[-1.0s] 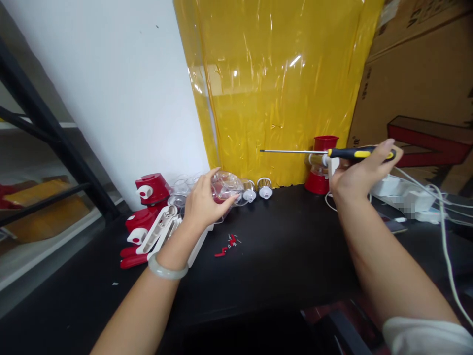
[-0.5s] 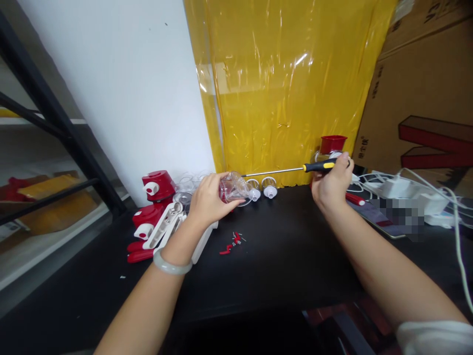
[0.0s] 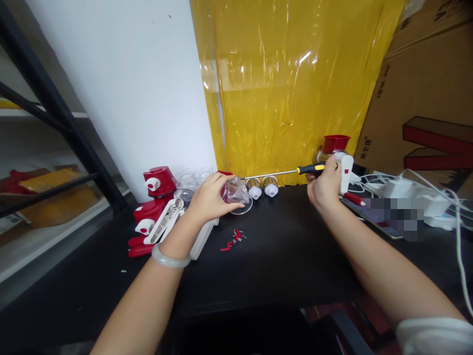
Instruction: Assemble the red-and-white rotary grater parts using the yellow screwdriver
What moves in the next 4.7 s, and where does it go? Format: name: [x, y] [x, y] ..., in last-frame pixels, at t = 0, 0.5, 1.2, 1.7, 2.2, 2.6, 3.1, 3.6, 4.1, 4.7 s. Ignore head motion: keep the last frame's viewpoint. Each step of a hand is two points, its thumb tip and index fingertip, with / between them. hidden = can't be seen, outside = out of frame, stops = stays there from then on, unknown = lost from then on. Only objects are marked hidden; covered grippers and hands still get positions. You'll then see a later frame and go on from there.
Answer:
yellow-and-black screwdriver: [302, 171] [297, 173] [290, 178] [285, 184] [282, 187] stops
clear plastic grater housing: [235, 193] [235, 198] [233, 204] [230, 208] [229, 208] [230, 208] [231, 209] stops
left hand: [242, 205]/[237, 178] [242, 210]/[238, 183] [240, 215]/[238, 189] [237, 217]/[237, 192] [238, 216]/[237, 192] [238, 217]/[237, 192] [239, 215]/[245, 194] [242, 214]/[243, 202] [244, 214]/[243, 202] [242, 218]/[242, 204]
right hand: [335, 155]/[329, 164] [328, 156]/[323, 166] [312, 161]/[312, 170] [303, 174]/[296, 179] [296, 180]/[293, 184] [300, 182]/[293, 184] [294, 181]/[293, 186] [295, 183]/[293, 181] [299, 181]/[292, 183] [294, 177]/[294, 183]

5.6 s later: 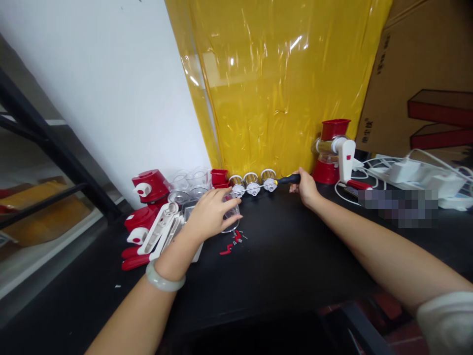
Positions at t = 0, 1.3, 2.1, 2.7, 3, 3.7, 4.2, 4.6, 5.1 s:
left hand: [239, 215]/[239, 202] [230, 218]/[226, 190] [232, 218]/[232, 192] [233, 218]/[232, 192] [232, 218]/[231, 191] [232, 217]/[228, 187] stops

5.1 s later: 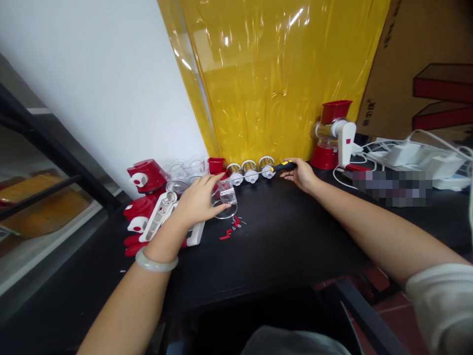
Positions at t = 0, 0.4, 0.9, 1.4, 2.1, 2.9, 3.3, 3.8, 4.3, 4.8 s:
left hand: [230, 205]/[225, 175] [229, 206]/[224, 176] [228, 207]/[225, 180] [228, 207]/[226, 181] [228, 207]/[226, 181] [227, 206]/[219, 177] [227, 206]/[221, 180] [226, 206]/[220, 182] [226, 205]/[218, 182] [225, 205]/[219, 178]

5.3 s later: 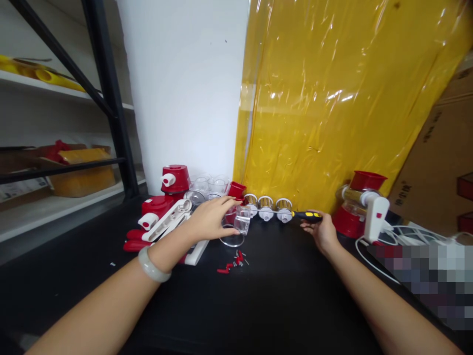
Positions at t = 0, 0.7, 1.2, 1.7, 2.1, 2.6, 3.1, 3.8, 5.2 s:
left hand: [240, 233]/[241, 205] [239, 234]/[241, 205] [240, 233]/[241, 205] [240, 233]/[242, 205] [240, 233]/[242, 205] [239, 240]/[241, 204] [239, 239]/[241, 204] [239, 240]/[241, 204] [241, 224]/[241, 202]
right hand: [317, 209]/[309, 211] [314, 209]/[308, 211] [314, 210]/[308, 211] [314, 209]/[309, 211] [316, 213]/[308, 212] [317, 208]/[307, 213] [314, 207]/[307, 213] [314, 208]/[304, 215] [310, 221]/[309, 221]

